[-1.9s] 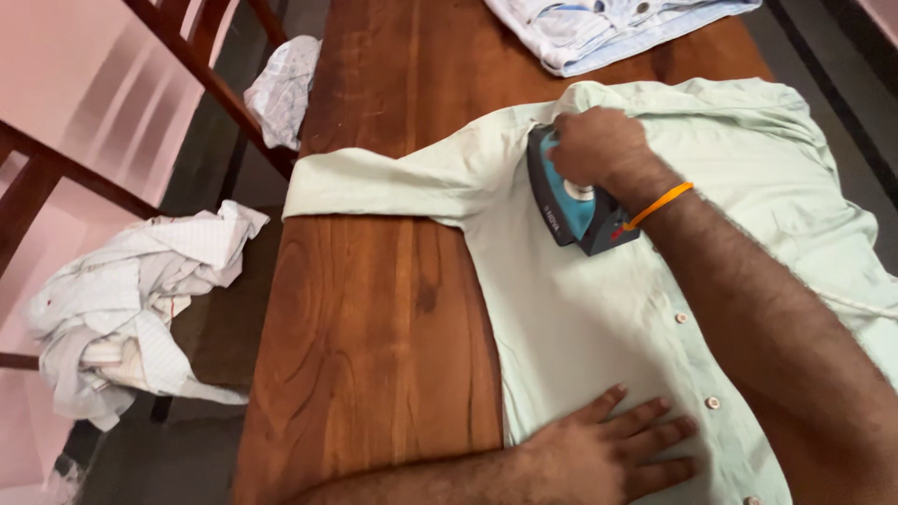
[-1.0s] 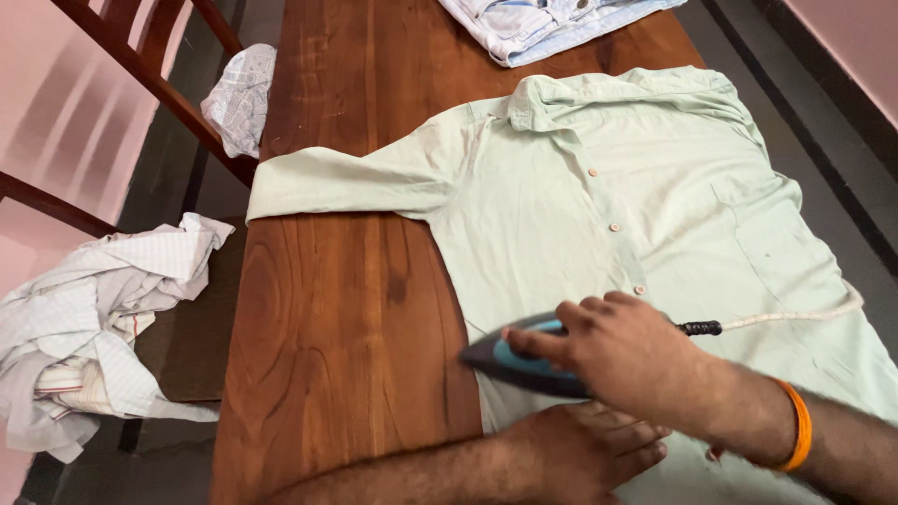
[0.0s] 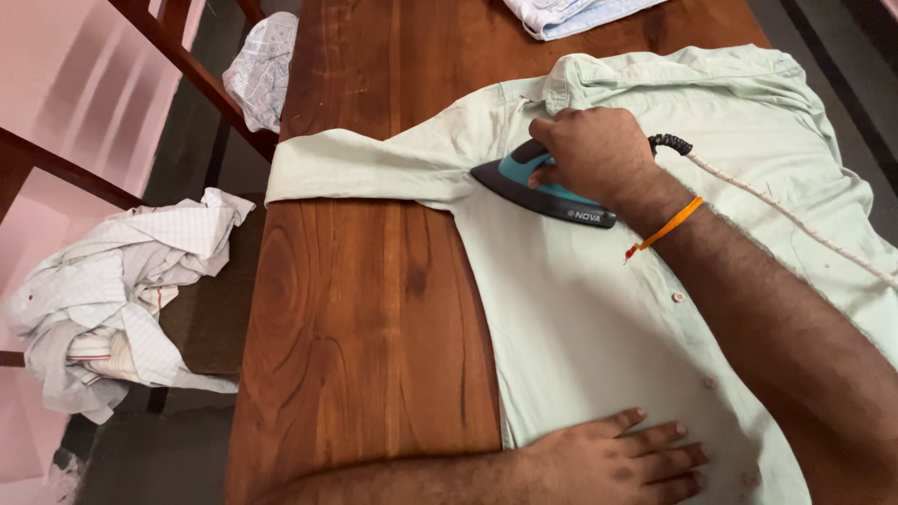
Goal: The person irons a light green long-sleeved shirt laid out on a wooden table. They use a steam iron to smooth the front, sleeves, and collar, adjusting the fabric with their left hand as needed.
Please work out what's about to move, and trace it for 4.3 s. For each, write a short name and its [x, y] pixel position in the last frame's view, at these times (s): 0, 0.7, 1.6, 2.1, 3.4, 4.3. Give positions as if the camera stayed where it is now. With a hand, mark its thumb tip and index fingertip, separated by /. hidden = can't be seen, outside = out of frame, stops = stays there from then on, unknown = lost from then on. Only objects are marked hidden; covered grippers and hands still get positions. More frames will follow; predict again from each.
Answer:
teal and black steam iron: [554, 185] [602, 357] [577, 279] [557, 262] [533, 304] [554, 405]
light green long-sleeved shirt: [666, 269] [666, 269] [669, 274] [658, 259] [610, 258] [618, 278]
left hand: outside/[690, 481] outside [538, 195]/[536, 151] [529, 179]/[528, 137] [475, 159]/[470, 115] [475, 183]/[468, 151]
right hand: [532, 183]/[553, 146] [592, 381]/[597, 328] [555, 290]/[571, 249] [535, 272]/[555, 233] [499, 328]/[519, 282] [528, 450]/[547, 393]

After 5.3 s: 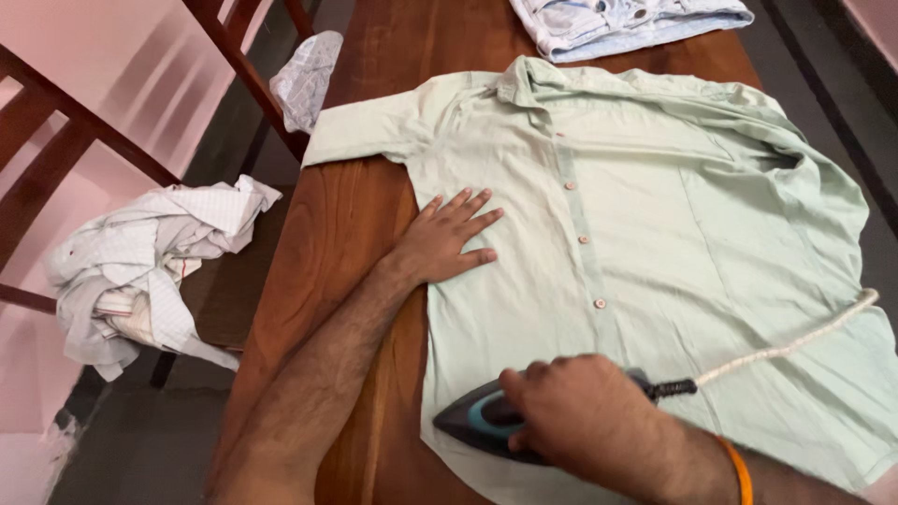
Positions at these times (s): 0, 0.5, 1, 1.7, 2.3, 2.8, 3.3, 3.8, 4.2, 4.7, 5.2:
teal and black steam iron: [530, 418] [526, 312] [516, 294] [543, 402] [523, 298] [517, 285] [524, 324] [544, 421] [562, 456] [668, 397] [689, 345]
light green long-sleeved shirt: [603, 258] [603, 258] [603, 258] [603, 258] [603, 258] [603, 258] [603, 258] [603, 258] [603, 258] [597, 260] [587, 267]
left hand: [495, 256]/[500, 209] [497, 245]/[501, 219] [495, 246]/[503, 226] [496, 247]/[505, 211] [497, 244]/[506, 211] [498, 249]/[507, 215] [494, 246]/[504, 211] [488, 244]/[495, 207] [486, 245]/[488, 209] [522, 292]/[521, 234] [499, 335]/[505, 259]
right hand: [513, 445]/[527, 395] [507, 311]/[526, 283] [488, 306]/[511, 264] [517, 445]/[535, 392] [497, 315]/[533, 270] [489, 299]/[521, 255] [492, 347]/[519, 300] [508, 459]/[530, 398] outside/[546, 452] [630, 411]/[679, 370] [658, 344]/[721, 326]

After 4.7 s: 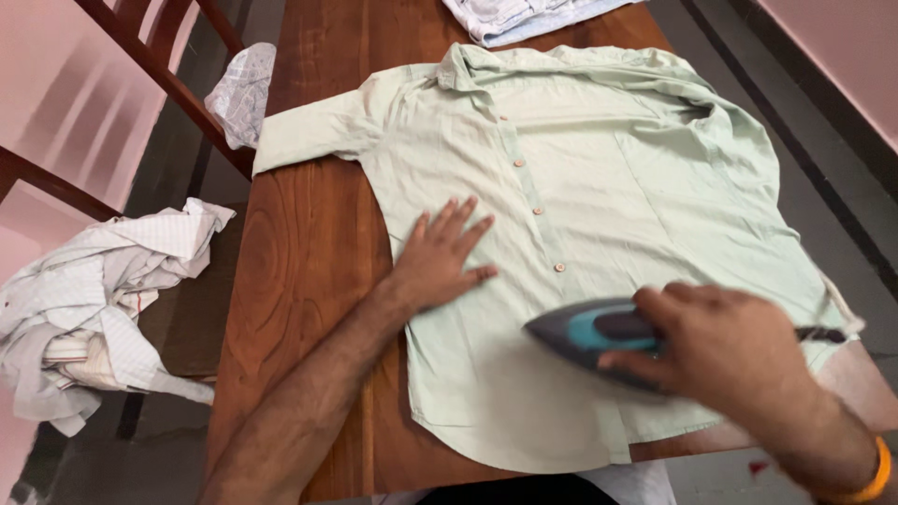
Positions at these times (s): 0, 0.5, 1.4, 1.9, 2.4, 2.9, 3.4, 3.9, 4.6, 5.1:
teal and black steam iron: [638, 344] [652, 294] [631, 294] [623, 285] [622, 288] [618, 283] [621, 290] [619, 303] stops
light green long-sleeved shirt: [561, 230] [552, 236] [542, 233] [535, 238] [536, 237] [532, 211] [543, 240] [543, 247] stops
left hand: [494, 270]/[487, 215] [477, 313]/[474, 240] [305, 185]/[268, 159] [255, 146]/[248, 148] [159, 130]/[178, 120] [403, 107]/[372, 32] [485, 298]/[482, 209] [466, 401]/[516, 357] [501, 321]/[504, 252] [506, 287]/[512, 247]
right hand: [605, 362]/[646, 318] [624, 297]/[678, 272] [591, 304]/[633, 268] [586, 294]/[626, 262] [590, 295]/[634, 267] [581, 288]/[623, 260] [579, 298]/[627, 272] [579, 306]/[627, 278] stops

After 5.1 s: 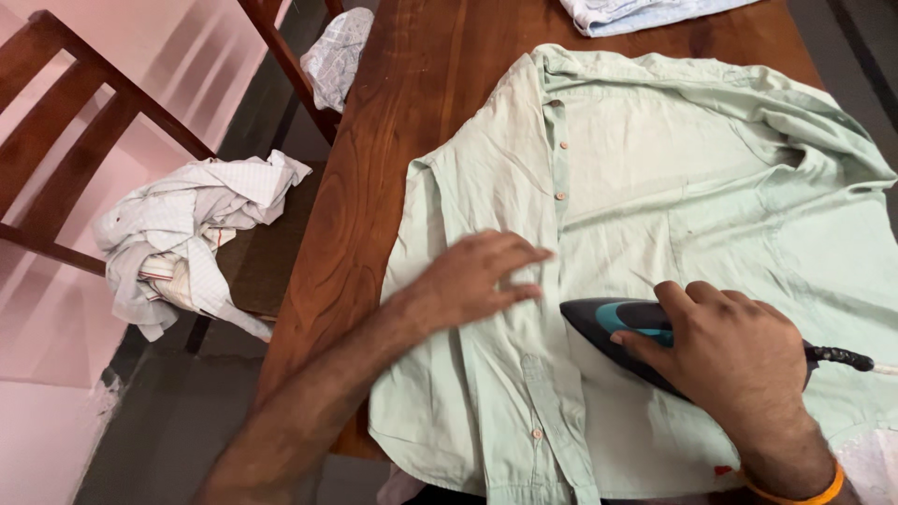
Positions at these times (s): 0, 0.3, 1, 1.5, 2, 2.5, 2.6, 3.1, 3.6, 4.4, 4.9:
teal and black steam iron: [662, 341] [659, 349] [740, 298] [742, 302] [640, 218] [531, 172] [528, 175] [525, 189] [526, 199] [534, 242] [556, 239]
light green long-sleeved shirt: [595, 267] [588, 272] [652, 251] [655, 259] [639, 251] [627, 239] stops
left hand: [549, 302]/[561, 260] [546, 346]/[558, 290] [643, 308]/[641, 237] [579, 254]/[568, 199] [503, 186]/[510, 153] [484, 145]/[505, 152] [486, 140]/[504, 143] [502, 156]/[506, 139] [505, 166]/[510, 131] [511, 164]/[506, 126] [510, 166]/[504, 127]
right hand: [620, 339]/[678, 318] [619, 348]/[668, 316] [711, 302]/[773, 267] [706, 308]/[781, 285] [614, 240]/[667, 199] [508, 192]/[526, 146] [505, 194]/[523, 147] [505, 206]/[524, 165] [504, 215]/[530, 178] [514, 264]/[543, 225] [544, 237]/[574, 211]

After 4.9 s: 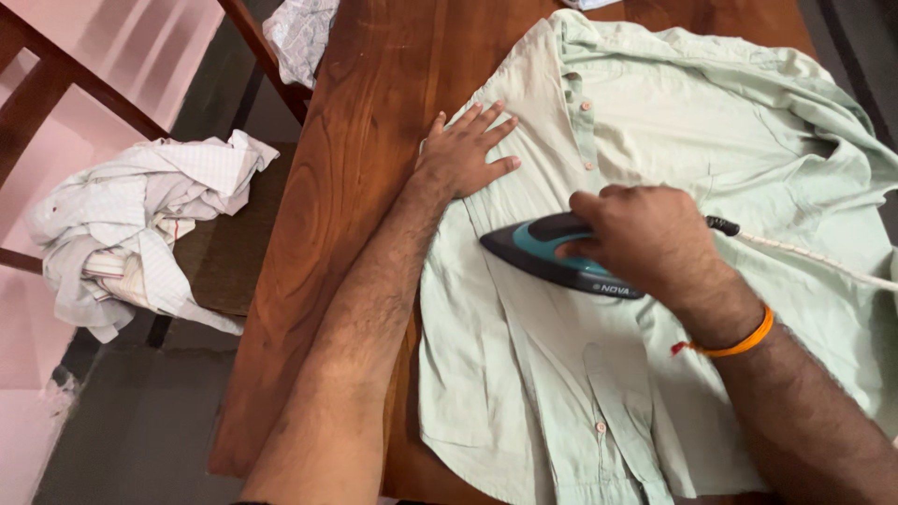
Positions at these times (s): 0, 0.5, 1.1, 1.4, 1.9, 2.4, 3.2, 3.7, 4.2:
teal and black steam iron: [575, 252] [582, 324] [591, 287] [580, 301] [561, 226] [579, 305] [740, 189] [557, 234] [553, 158]
light green long-sleeved shirt: [640, 247] [640, 247] [640, 247] [638, 265] stops
left hand: [519, 163]/[511, 119] [521, 163]/[513, 116] [500, 148]/[487, 134] [481, 160]/[479, 138] [474, 146]/[472, 125] [485, 150]/[472, 122] [644, 429]/[683, 366] [645, 477]/[698, 426] [640, 482]/[703, 434]
right hand: [562, 250]/[596, 223] [563, 320]/[594, 288] [570, 258]/[599, 239] [560, 266]/[590, 251] [536, 190]/[567, 174] [567, 291]/[597, 270] [749, 153]/[801, 90] [555, 205]/[545, 167] [556, 116]/[556, 98]

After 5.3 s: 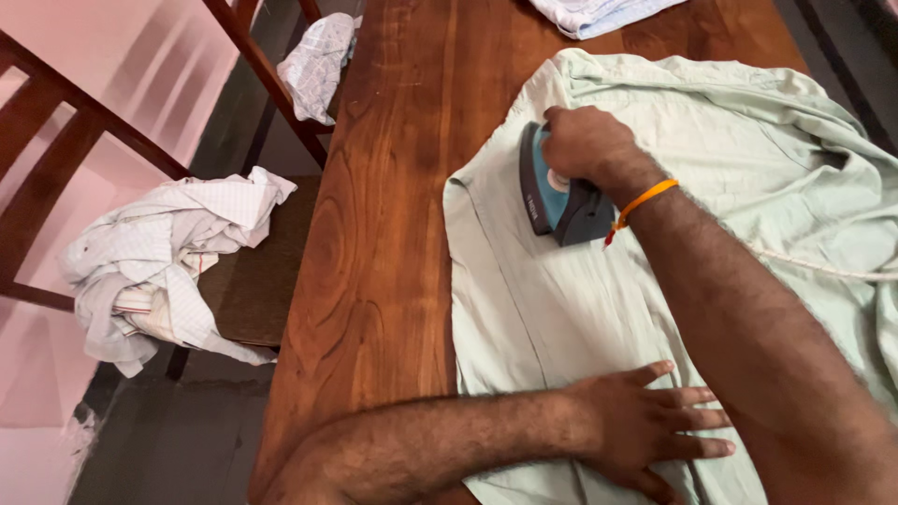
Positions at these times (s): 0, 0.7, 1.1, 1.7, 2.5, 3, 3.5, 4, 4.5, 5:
teal and black steam iron: [561, 189] [565, 170] [550, 230] [550, 205] [544, 229] [538, 218] [535, 227] [537, 241] [541, 259] [549, 268]
left hand: outside/[724, 451] [670, 499]/[731, 447] outside/[726, 446] outside/[725, 446] outside/[726, 444] [659, 379]/[657, 358] [469, 186]/[464, 166] [455, 185]/[467, 170] [449, 180]/[450, 178] [454, 184]/[464, 172]
right hand: [550, 142]/[550, 122] [556, 134]/[555, 110] [542, 205]/[520, 170] [536, 177]/[525, 142] [526, 201]/[513, 167] [522, 193]/[512, 158] [526, 205]/[515, 165] [529, 218]/[511, 185] [529, 237]/[514, 203] [524, 239]/[514, 196]

